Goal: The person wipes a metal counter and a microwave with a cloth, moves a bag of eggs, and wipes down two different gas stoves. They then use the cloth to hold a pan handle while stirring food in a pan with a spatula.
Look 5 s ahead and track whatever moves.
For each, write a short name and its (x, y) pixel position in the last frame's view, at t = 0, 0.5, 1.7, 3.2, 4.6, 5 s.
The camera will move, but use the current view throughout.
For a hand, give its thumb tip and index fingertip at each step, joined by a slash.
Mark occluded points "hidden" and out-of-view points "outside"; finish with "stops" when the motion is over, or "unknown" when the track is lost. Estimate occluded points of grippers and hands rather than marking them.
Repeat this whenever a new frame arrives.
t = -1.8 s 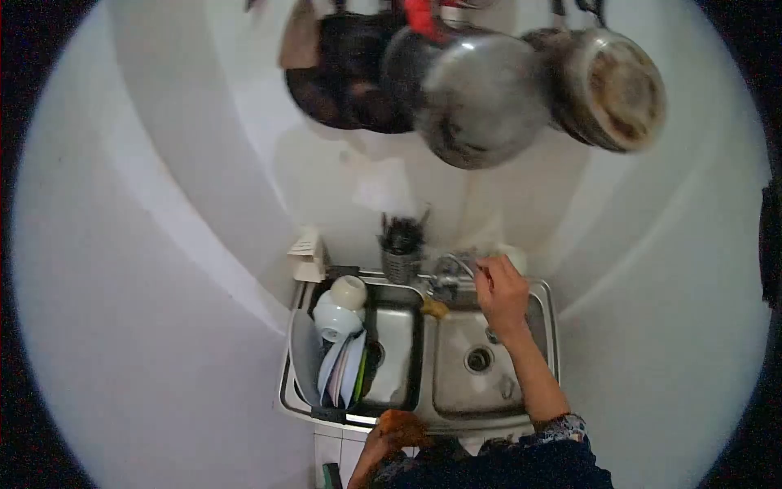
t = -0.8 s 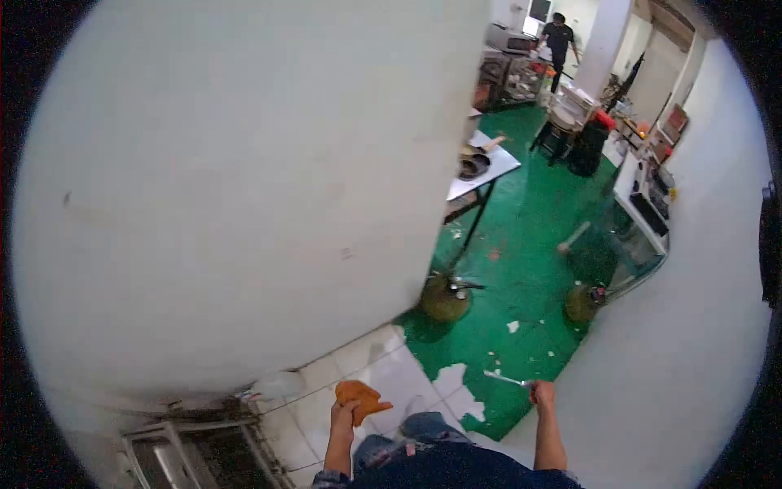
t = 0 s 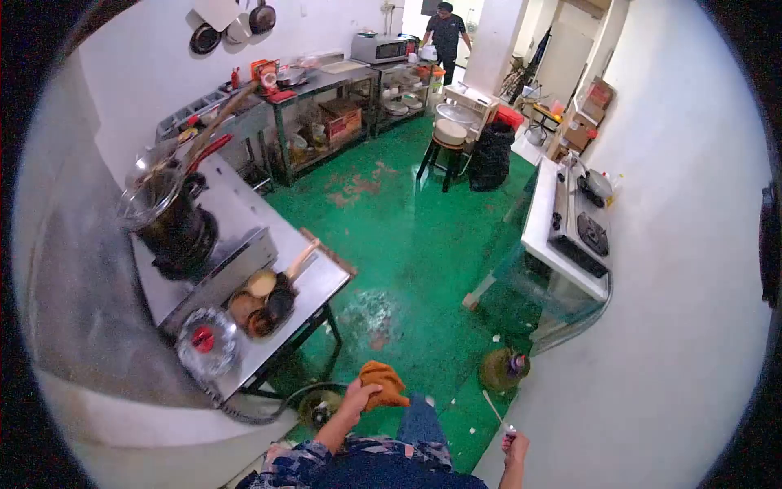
orange cloth: (384, 384) (428, 251) (371, 101) (373, 65) (327, 64) (326, 62)
metal spoon: (499, 416) (464, 230) (419, 76) hidden hidden hidden
left hand: (380, 382)/(379, 371) (424, 246)/(418, 244) (370, 98)/(367, 101) (373, 63)/(369, 67) (320, 63)/(314, 66) (315, 67)/(312, 71)
right hand: (511, 426)/(506, 429) (483, 236)/(480, 239) (426, 81)/(426, 81) (403, 71)/(402, 72) (326, 62)/(324, 64) (328, 59)/(326, 59)

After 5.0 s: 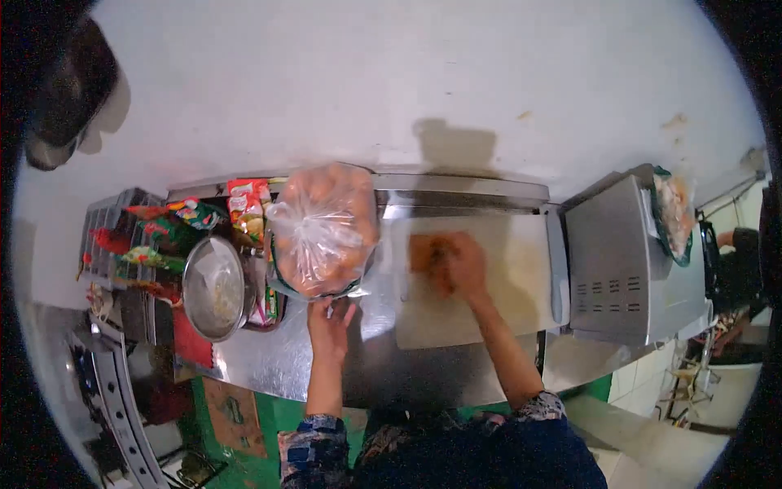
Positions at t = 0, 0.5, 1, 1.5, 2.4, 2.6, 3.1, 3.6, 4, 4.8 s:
orange cloth: (429, 254) (443, 178) (439, 215) (352, 183) hidden hidden (403, 235) (514, 340) (494, 322) (532, 215)
bag of eggs in a container: (324, 232) (322, 234) (324, 256) (322, 263) (323, 269) (323, 265) (333, 262) (322, 250) stops
green onion stalk: hidden hidden (283, 181) (283, 181) (273, 180) (276, 177) (366, 164) (505, 275) (460, 285) (453, 267)
left hand: (327, 297)/(323, 287) (332, 298)/(327, 285) (330, 322)/(324, 306) (330, 329)/(322, 316) (330, 325)/(324, 314) (332, 329)/(328, 320) (345, 331)/(340, 319) (332, 323)/(331, 311) (442, 320)/(436, 301) (459, 296)/(444, 266)
right hand: (450, 241)/(447, 230) (440, 192)/(437, 177) (450, 213)/(451, 200) (367, 180)/(362, 173) (288, 181)/(291, 179) (289, 177)/(293, 174) (384, 182)/(395, 182) (515, 298)/(517, 297) (489, 294)/(493, 291) (523, 230)/(525, 222)

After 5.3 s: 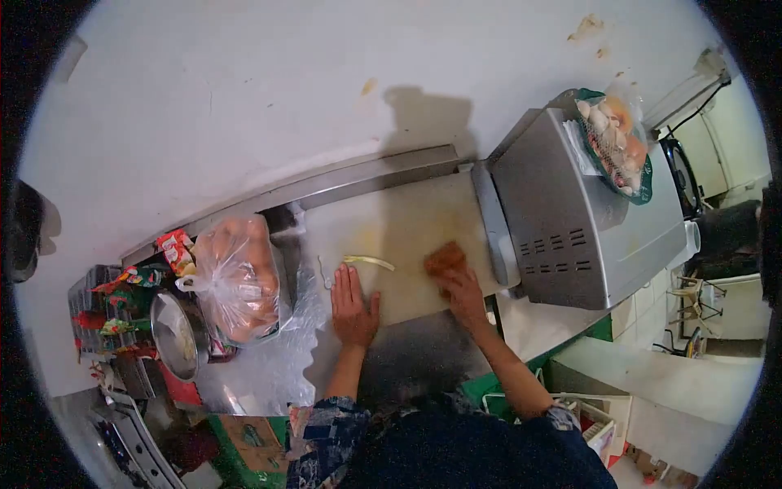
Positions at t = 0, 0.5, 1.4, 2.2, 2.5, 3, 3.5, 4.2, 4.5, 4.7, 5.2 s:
orange cloth: (445, 260) (420, 329) (278, 417) (260, 442) (268, 396) (497, 349) (531, 332) (385, 384) (346, 400) (294, 316) (260, 392)
left hand: (376, 289)/(351, 266) (353, 347)/(335, 329) (239, 440)/(233, 432) (221, 439)/(215, 432) (235, 415)/(228, 404) (348, 399)/(341, 385) (371, 347)/(362, 327) (344, 369)/(339, 343) (275, 376)/(255, 360) (253, 364)/(238, 338) (222, 409)/(215, 398)
right hand: (450, 285)/(440, 273) (413, 347)/(408, 336) (282, 408)/(276, 404) (269, 440)/(262, 438) (272, 403)/(266, 395) (508, 363)/(505, 351) (526, 337)/(527, 326) (396, 386)/(384, 376) (355, 388)/(337, 384) (316, 324)/(297, 317) (255, 407)/(244, 397)

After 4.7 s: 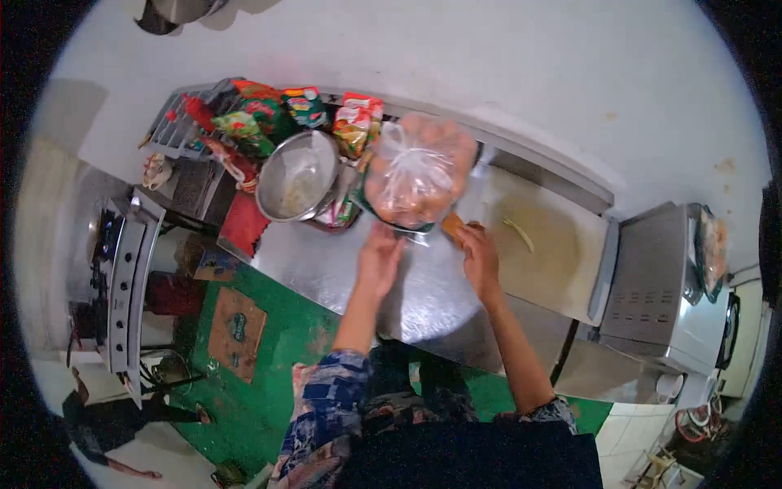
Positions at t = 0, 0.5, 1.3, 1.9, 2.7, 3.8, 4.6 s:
orange cloth: (455, 227) (336, 280) (264, 242) (278, 276) (213, 224) (182, 174) (196, 225)
folded dark grey towel: (195, 187) (195, 187) (195, 187) (195, 187) (192, 186) (156, 279) (166, 195)
left hand: (389, 239)/(382, 213) (293, 267)/(295, 252) (230, 224)/(237, 223) (243, 226)/(237, 210) (186, 213)/(184, 200) (146, 270)/(147, 269) (159, 207)/(157, 195)
right hand: (467, 246)/(457, 229) (316, 291)/(311, 275) (269, 261)/(266, 247) (285, 278)/(277, 266) (214, 221)/(223, 210) (180, 181)/(184, 180) (197, 224)/(202, 220)

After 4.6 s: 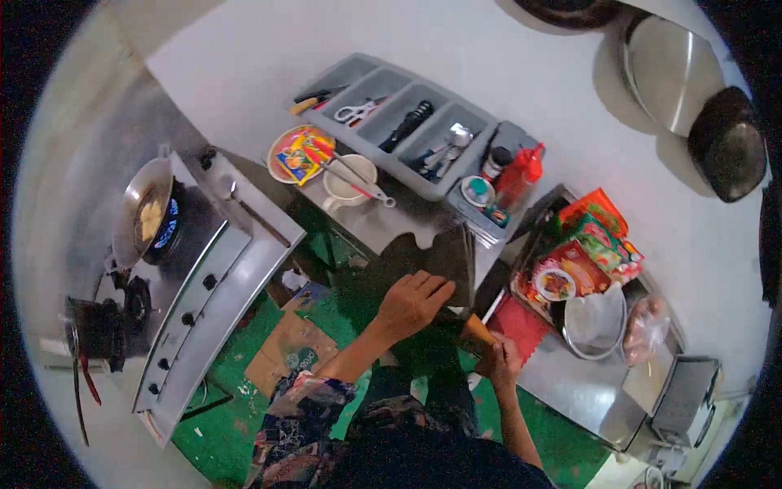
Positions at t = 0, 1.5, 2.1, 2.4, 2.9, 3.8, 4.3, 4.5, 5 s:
orange cloth: (478, 334) (428, 336) (581, 392) (592, 379) (612, 404) (538, 359) (470, 384) (491, 435) (577, 434)
red cloth with zigzag edge: (518, 328) (518, 328) (518, 328) (518, 328) (518, 328) (449, 402) (405, 407) (460, 400) (519, 346)
left hand: (441, 301)/(446, 281) (380, 346)/(377, 333) (485, 366)/(485, 354) (523, 358)/(524, 337) (521, 357)/(523, 335) (435, 409)/(432, 393) (402, 422)/(395, 400) (456, 409)/(453, 379) (516, 348)/(516, 332)
right hand: (495, 340)/(493, 332) (444, 347)/(438, 336) (585, 395)/(596, 387) (585, 378)/(598, 369) (607, 405)/(618, 397) (529, 366)/(542, 348) (478, 389)/(474, 376) (494, 439)/(497, 430) (585, 432)/(583, 426)

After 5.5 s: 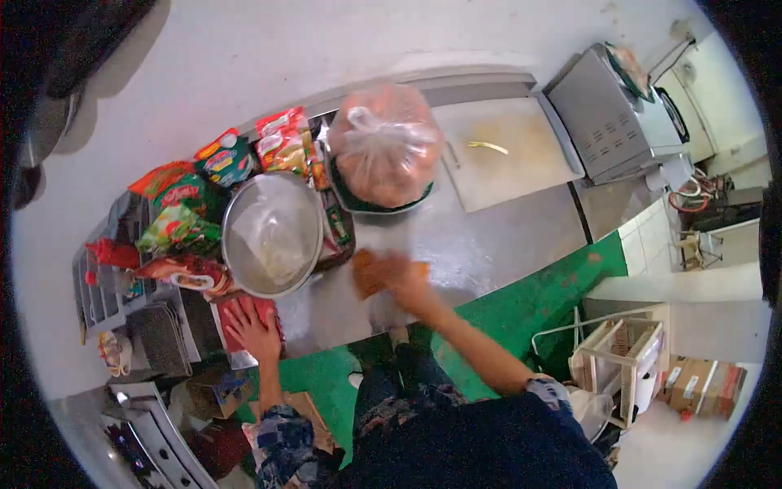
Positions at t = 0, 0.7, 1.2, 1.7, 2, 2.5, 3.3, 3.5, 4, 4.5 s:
orange cloth: (379, 273) (413, 288) (475, 238) (517, 247) (515, 248) (482, 136) (511, 211) (559, 181) (478, 172) (483, 260)
left hand: (267, 308)/(246, 294) (271, 306)/(248, 293) (399, 290)/(390, 282) (461, 198)/(453, 197) (463, 192)/(456, 192) (476, 190)/(462, 186) (480, 207)/(468, 186) (484, 208)/(477, 189) (450, 240)/(444, 225) (436, 220)/(408, 197)
right hand: (391, 281)/(378, 264) (423, 300)/(414, 285) (489, 258)/(484, 239) (529, 258)/(516, 245) (527, 258)/(515, 245) (494, 143)/(486, 131) (524, 203)/(510, 198) (558, 191)/(554, 179) (490, 171)/(479, 168) (500, 255)/(486, 247)

